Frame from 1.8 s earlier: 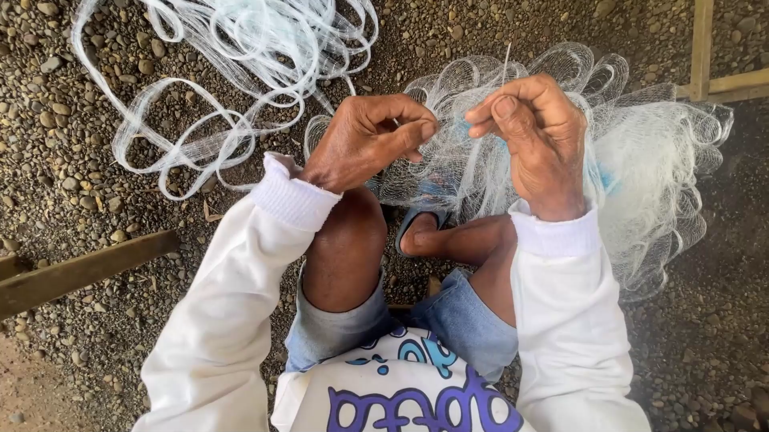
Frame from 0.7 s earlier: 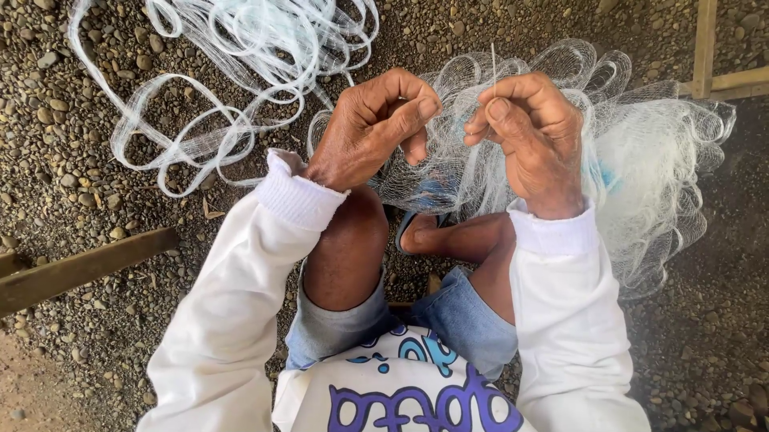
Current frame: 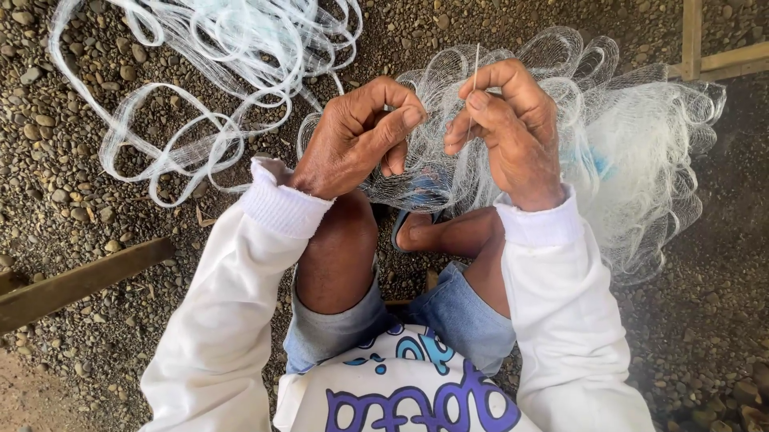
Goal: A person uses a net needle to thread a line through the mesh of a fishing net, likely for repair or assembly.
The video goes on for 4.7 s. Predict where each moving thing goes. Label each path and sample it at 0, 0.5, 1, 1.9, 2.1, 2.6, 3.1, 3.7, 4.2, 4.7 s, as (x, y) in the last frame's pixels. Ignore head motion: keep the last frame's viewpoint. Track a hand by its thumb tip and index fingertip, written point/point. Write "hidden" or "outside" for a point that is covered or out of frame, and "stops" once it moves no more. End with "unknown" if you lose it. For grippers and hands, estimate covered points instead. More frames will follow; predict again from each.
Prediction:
pale blue mesh fishing net: (466, 162) (467, 157) (461, 156) (449, 157) (445, 156) (440, 160) (438, 163) stops
thin net needle: (476, 70) (487, 66) (501, 67) (460, 79) (462, 75) (435, 88) hidden hidden (418, 103) (419, 109)
left hand: (417, 114)/(421, 123) (412, 105)/(414, 116) (411, 101)/(411, 111) (408, 99)/(407, 114) (409, 102)/(405, 114) (400, 102)/(402, 114) (403, 108)/(395, 120) (409, 113)/(406, 118) (405, 111)/(409, 83) (408, 93)/(409, 104)
right hand: (474, 97)/(467, 92) (481, 93)/(464, 98) (488, 87)/(489, 78) (462, 123)/(453, 120) (464, 122)/(459, 119) (441, 133)/(433, 129) (429, 128)/(428, 130) (416, 126)/(425, 132) (431, 104)/(436, 114) (422, 122)/(436, 102)

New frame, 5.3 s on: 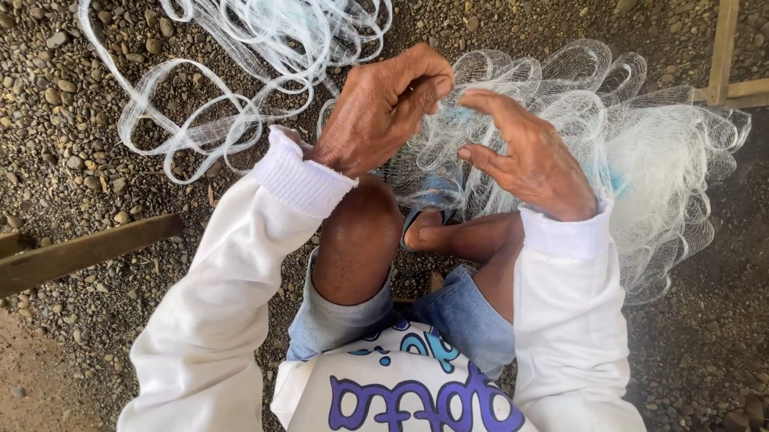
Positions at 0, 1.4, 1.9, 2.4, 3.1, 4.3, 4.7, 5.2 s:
thin net needle: hidden hidden (518, 91) (516, 102) (524, 88) (458, 120) (455, 125) (475, 102)
left hand: (430, 83)/(439, 95) (427, 93)/(443, 125) (448, 135)/(453, 149) (447, 119)/(444, 133) (467, 139)/(465, 140) (461, 94)/(457, 109) (462, 97)/(459, 112) (471, 117)/(485, 106)
right hand: (456, 155)/(462, 102) (487, 115)/(478, 112) (499, 124)/(489, 126) (506, 138)/(488, 142) (506, 122)/(497, 123) (478, 135)/(461, 125) (466, 141)/(451, 136) (479, 129)/(473, 126)

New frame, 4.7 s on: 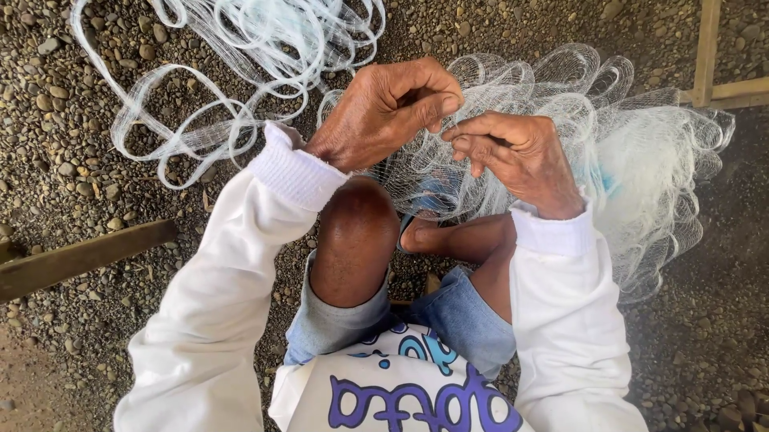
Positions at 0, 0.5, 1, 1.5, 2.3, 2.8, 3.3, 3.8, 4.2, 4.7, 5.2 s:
pale blue mesh fishing net: (469, 174) (474, 172) (478, 167) (477, 162) (483, 167) (478, 165) stops
thin net needle: (449, 126) (469, 103) (470, 82) (463, 85) hidden hidden hidden hidden hidden hidden hidden
left hand: (457, 99)/(453, 113) (466, 118)/(479, 107) (456, 68)/(471, 60) (449, 78)/(460, 67) (467, 105)/(481, 89) (441, 105)/(444, 112) (445, 85)/(445, 97) (435, 82)/(434, 93) (436, 83)/(436, 98) (452, 102)/(458, 89) (454, 85)/(462, 98)
right hand: (461, 142)/(446, 137) (473, 130)/(468, 127) (467, 137)/(461, 130) (509, 129)/(502, 120) (490, 114)/(485, 110) (496, 101)/(492, 97) (487, 107)/(481, 105) (477, 110)/(472, 109) (475, 107)/(469, 108) (479, 101)/(475, 100) (467, 107)/(468, 103)

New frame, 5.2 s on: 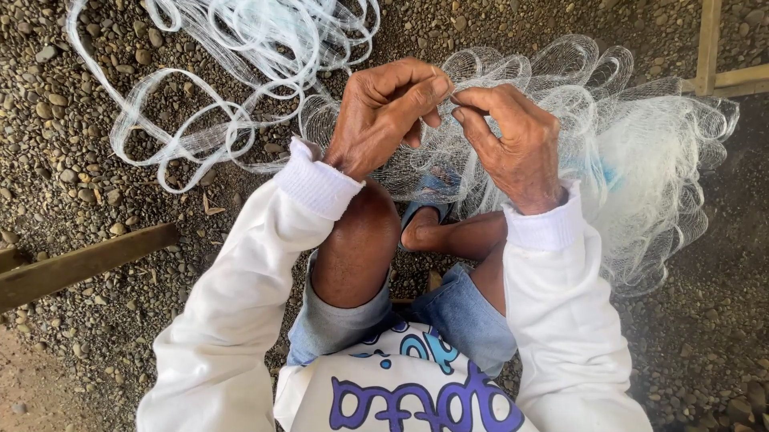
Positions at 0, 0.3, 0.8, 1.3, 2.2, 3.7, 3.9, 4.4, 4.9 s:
left hand: (442, 82)/(451, 95) (426, 63)/(431, 76) (445, 72)/(447, 88) (454, 93)/(458, 110) (434, 121)/(437, 125) (437, 118)/(440, 122) (439, 117)/(439, 121) (437, 115)/(448, 109) (438, 115)/(440, 120)
right hand: (459, 103)/(459, 99) (477, 113)/(476, 108) (466, 153)/(461, 114) (468, 128)/(461, 123) (480, 115)/(471, 114) (486, 123)/(474, 125) (486, 132)/(474, 135) (486, 120)/(475, 125) (486, 121)/(478, 124)

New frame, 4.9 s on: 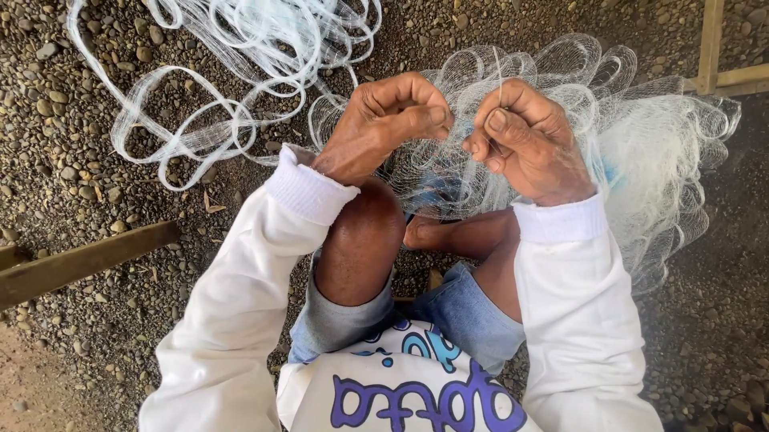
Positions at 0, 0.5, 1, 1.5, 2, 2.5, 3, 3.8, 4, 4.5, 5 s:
thin net needle: (499, 76) (495, 71) (476, 88) (441, 115) (439, 115) (453, 106) (449, 81) hidden hidden hidden hidden
left hand: (442, 112)/(444, 117) (435, 101)/(434, 111) (428, 109)/(430, 115) (419, 106)/(417, 105) (433, 119)/(435, 115) (450, 121)/(454, 106) (438, 89)/(449, 72) (446, 107)/(452, 102) (451, 114)/(457, 108) (412, 105)/(418, 117) (429, 120)/(428, 130)
right hand: (490, 119)/(482, 121) (486, 107)/(473, 107) (478, 107)/(461, 98) (458, 116)/(451, 118) (457, 131)/(448, 127) (463, 119)/(456, 116) (456, 131)/(452, 123) (457, 144)/(453, 87) (443, 140)/(442, 122) (480, 116)/(477, 114) (474, 123)/(472, 118)

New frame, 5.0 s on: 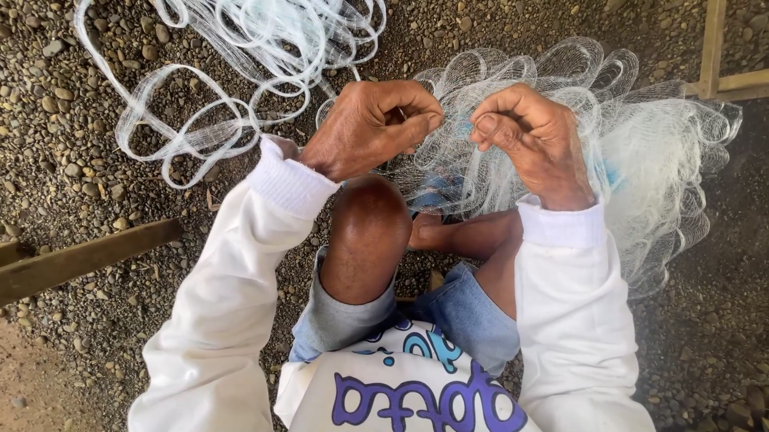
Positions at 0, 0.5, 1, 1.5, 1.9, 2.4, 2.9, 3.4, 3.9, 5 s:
thin net needle: hidden hidden (504, 83) (493, 96) (490, 93) (524, 65) (465, 114) (453, 106) (455, 111) (430, 68)
left hand: (434, 118)/(434, 129) (447, 103)/(447, 111) (459, 118)/(458, 125) (450, 112)/(455, 117) (448, 102)/(449, 110) (439, 99)/(436, 111) (434, 94)/(437, 104) (444, 102)/(451, 96) (450, 110)/(435, 61) (440, 83)/(443, 92)
right hand: (478, 121)/(476, 117) (478, 114)/(476, 111) (492, 105)/(482, 108) (487, 123)/(479, 121) (485, 119)/(477, 120) (506, 95)/(493, 94) (477, 112)/(480, 112) (471, 96)/(470, 112) (467, 97)/(483, 90) (471, 140)/(468, 132)

